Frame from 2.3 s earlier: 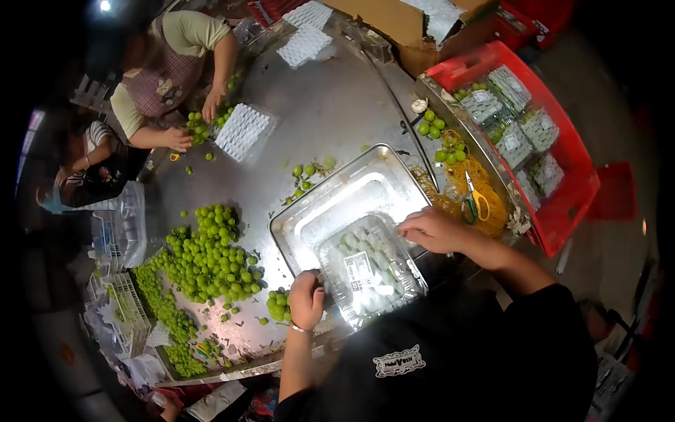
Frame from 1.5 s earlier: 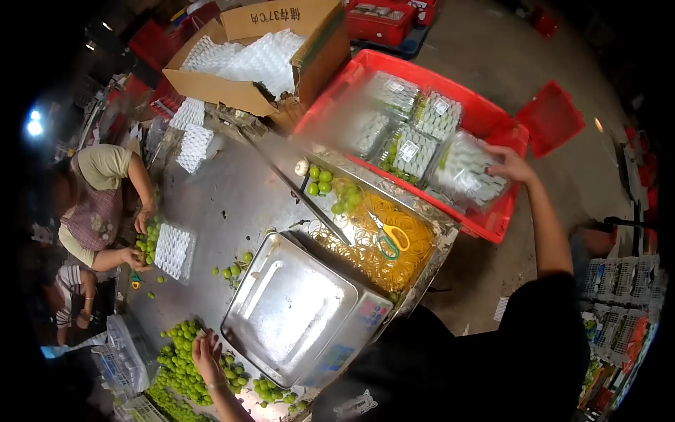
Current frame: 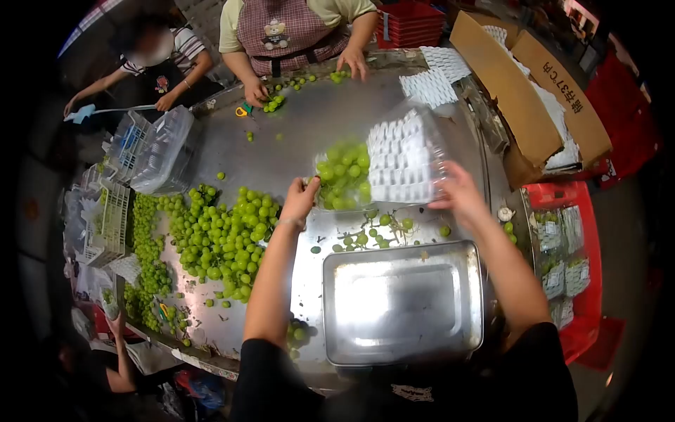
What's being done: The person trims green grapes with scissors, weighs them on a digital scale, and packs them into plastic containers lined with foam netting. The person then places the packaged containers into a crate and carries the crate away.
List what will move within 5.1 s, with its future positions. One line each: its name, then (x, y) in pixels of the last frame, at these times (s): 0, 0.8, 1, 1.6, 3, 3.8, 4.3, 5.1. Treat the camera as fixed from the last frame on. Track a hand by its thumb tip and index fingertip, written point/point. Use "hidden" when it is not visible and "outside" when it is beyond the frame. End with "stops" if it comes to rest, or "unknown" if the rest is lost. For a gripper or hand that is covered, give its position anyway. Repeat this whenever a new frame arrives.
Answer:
clear plastic container of grapes with foam netting: (374, 169) (410, 309) stops
yellow and green scissors: hidden (500, 322) (502, 320) (511, 339) (506, 381) (500, 353) (391, 412) (306, 371)
left hand: (318, 177)/(315, 187) (250, 376)/(260, 368) (265, 377)/(272, 369) (267, 359)/(263, 354) (307, 357)/(302, 353) (414, 321)/(410, 316) (282, 337)/(272, 324) (279, 339)/(275, 326)
right hand: (444, 180)/(444, 161) (503, 323)/(510, 314) (505, 325)/(515, 311) (515, 327)/(509, 325) (510, 370)/(500, 363) (501, 341)/(496, 336) (422, 402)/(386, 384) (303, 361)/(300, 373)

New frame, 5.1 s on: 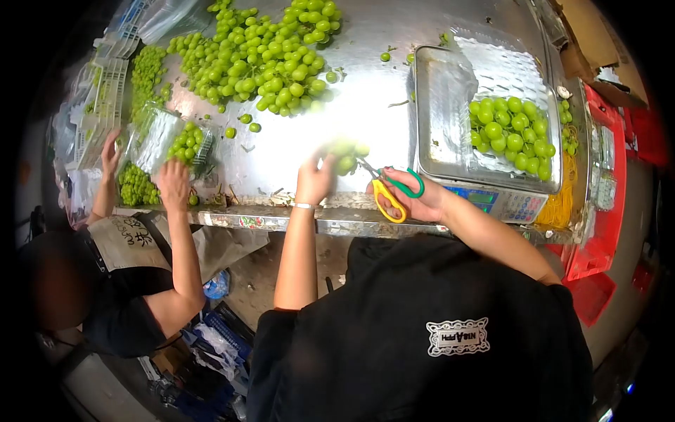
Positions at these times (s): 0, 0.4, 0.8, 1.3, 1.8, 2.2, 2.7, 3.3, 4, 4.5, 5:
clear plastic container of grapes with foam netting: (509, 124) (509, 124) (509, 124) (509, 124) (509, 124) (509, 124) (527, 112) (504, 146) (517, 138) (524, 125) (522, 122)
yellow and green scissors: (389, 187) (390, 194) (387, 195) (539, 235) (556, 203) stops
left hand: (335, 158)/(330, 140) (339, 167)/(332, 145) (336, 168)/(331, 143) (448, 145)/(437, 117) (478, 77)/(471, 63) (463, 78)/(465, 76) (512, 51)/(496, 44) (473, 172)/(467, 146) (481, 146)/(465, 128) (536, 177)/(547, 161) (446, 84)/(448, 79)
right hand: (387, 170)/(375, 193) (386, 182)/(375, 203) (381, 185)/(373, 202) (547, 225)/(530, 219) (562, 205)/(568, 198) (543, 56)/(534, 52) (550, 51)/(545, 38) (552, 192)/(548, 181) (557, 188)/(568, 172) (553, 178)/(557, 170) (588, 66)/(571, 59)

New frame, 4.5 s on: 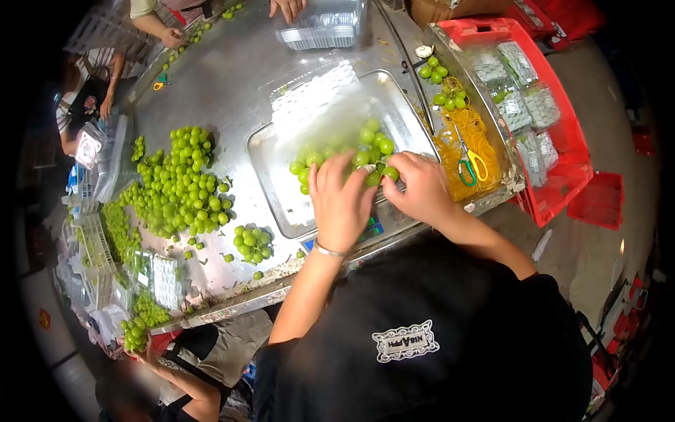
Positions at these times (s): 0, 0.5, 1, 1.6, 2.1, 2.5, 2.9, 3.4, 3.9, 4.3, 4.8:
clear plastic container of grapes with foam netting: (340, 150) (338, 147) (342, 158) (321, 209) (357, 202) (376, 192) (366, 204) (392, 170) (532, 172) (527, 148) (527, 148)
red plastic crate: (523, 113) (523, 113) (523, 113) (523, 113) (523, 113) (523, 113) (523, 113) (523, 113) (523, 113) (557, 122) (538, 115)
left hand: (372, 190)/(367, 171) (242, 186)/(249, 174) (303, 220)/(287, 199) (267, 187)/(274, 182) (299, 167)/(300, 159) (383, 170)/(374, 139) (292, 195)/(297, 201) (379, 236)/(367, 191) (542, 193)/(541, 180) (551, 179)/(550, 165) (531, 91)/(530, 84)
right hand: (392, 177)/(395, 166) (370, 24)/(367, 30) (404, 167)/(392, 154) (460, 132)/(458, 132) (464, 118)/(465, 116) (402, 158)/(398, 153) (419, 157)/(428, 159) (471, 201)/(479, 157) (583, 208)/(582, 192) (593, 184)/(595, 180) (579, 179)/(578, 182)

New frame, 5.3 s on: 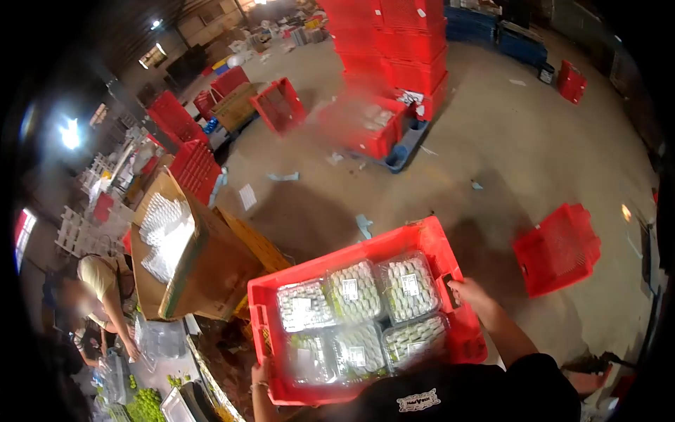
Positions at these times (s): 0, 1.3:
red plastic crate: (361, 316) (386, 100)
left hand: (266, 355)/(274, 362) (343, 85)/(340, 87)
right hand: (452, 284)/(454, 290) (482, 131)/(481, 135)

